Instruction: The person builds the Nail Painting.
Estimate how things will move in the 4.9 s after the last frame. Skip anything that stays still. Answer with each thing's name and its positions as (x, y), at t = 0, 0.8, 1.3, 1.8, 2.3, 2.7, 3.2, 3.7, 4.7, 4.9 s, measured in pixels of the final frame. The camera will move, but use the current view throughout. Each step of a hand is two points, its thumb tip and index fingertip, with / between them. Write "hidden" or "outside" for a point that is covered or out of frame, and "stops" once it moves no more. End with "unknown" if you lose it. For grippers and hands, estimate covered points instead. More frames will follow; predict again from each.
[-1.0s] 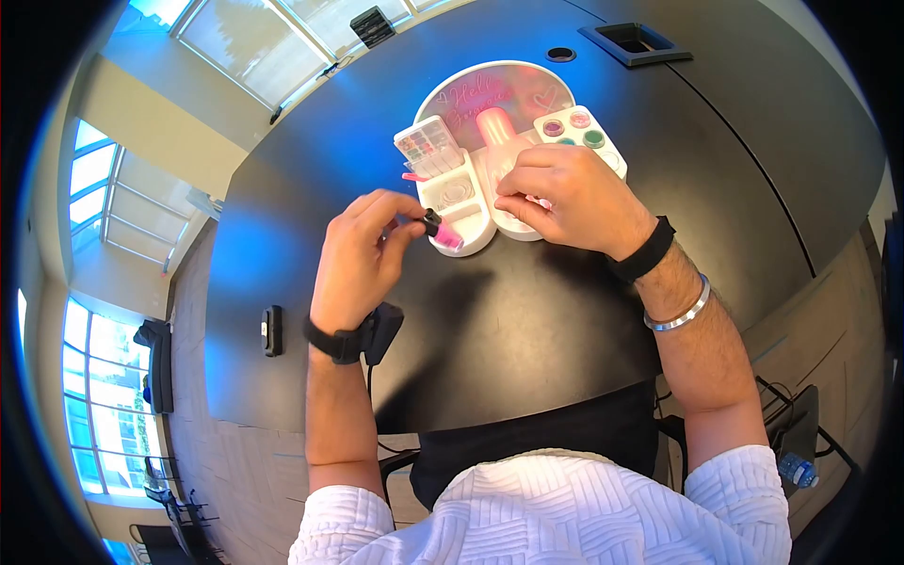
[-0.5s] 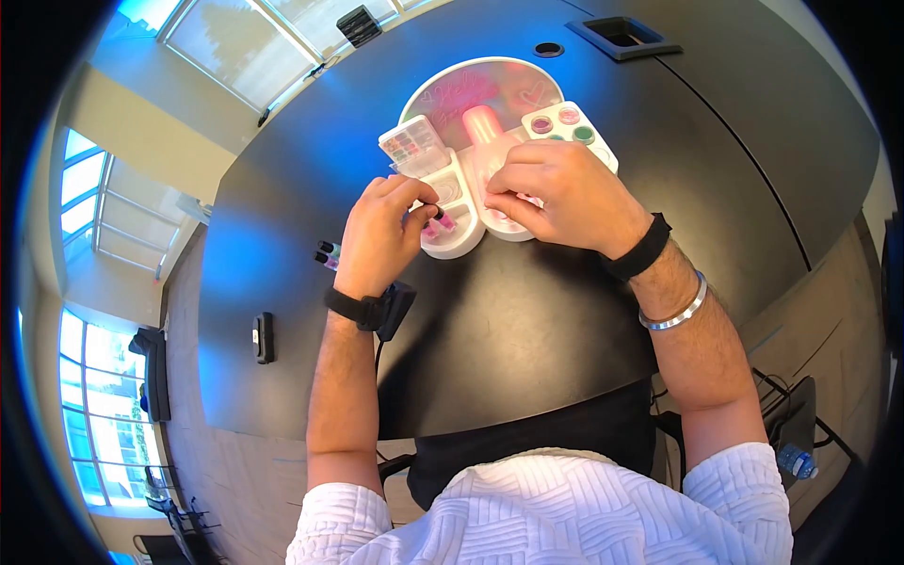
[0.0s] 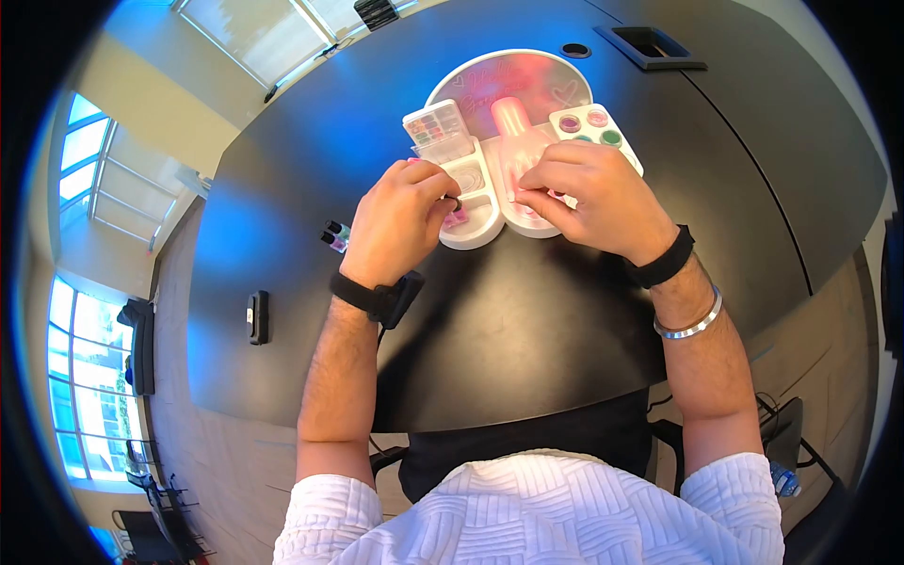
purple nail polish bottle: (335, 242) (336, 243) (423, 213) (467, 202) stops
teal nail polish bottle: (340, 230) (340, 230) (340, 230) (340, 230) (342, 232) (343, 233) (405, 199) (477, 200) stops
left hand: (443, 198)/(448, 188) (325, 239)/(315, 227) (407, 206)/(397, 188) (466, 190)/(456, 176) (421, 192)/(410, 178) (336, 222)/(329, 212) (388, 190)/(381, 175) (481, 194)/(468, 178) (432, 189)/(422, 177) (386, 204)/(377, 191)

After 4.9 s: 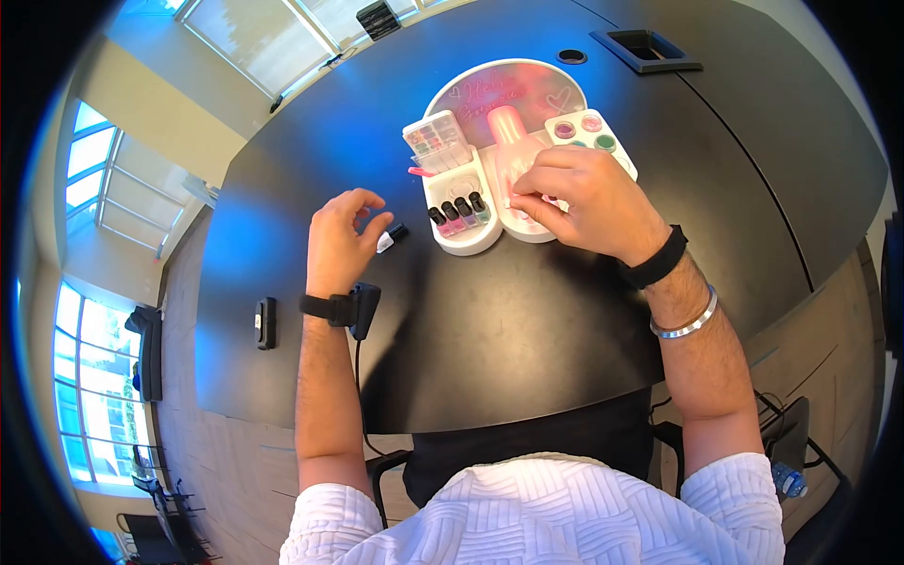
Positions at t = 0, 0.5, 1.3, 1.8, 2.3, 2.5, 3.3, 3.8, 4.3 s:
white nail polish bottle: (390, 239) (413, 234) (455, 225) stops
left hand: (388, 213)/(379, 200) (388, 236)/(389, 218) (449, 227)/(446, 211) (433, 221)/(429, 217) (388, 234)/(383, 233) (396, 239)/(391, 238) (405, 245)/(404, 241) (424, 223)/(413, 199) (423, 222)/(418, 207)
right hand: (519, 203)/(528, 194) (518, 203)/(527, 194) (517, 203)/(526, 195) (520, 198)/(528, 190) (562, 133)/(568, 132) (615, 103)/(623, 108) (622, 136)/(625, 140) (639, 149)/(610, 136) (632, 155)/(621, 148)

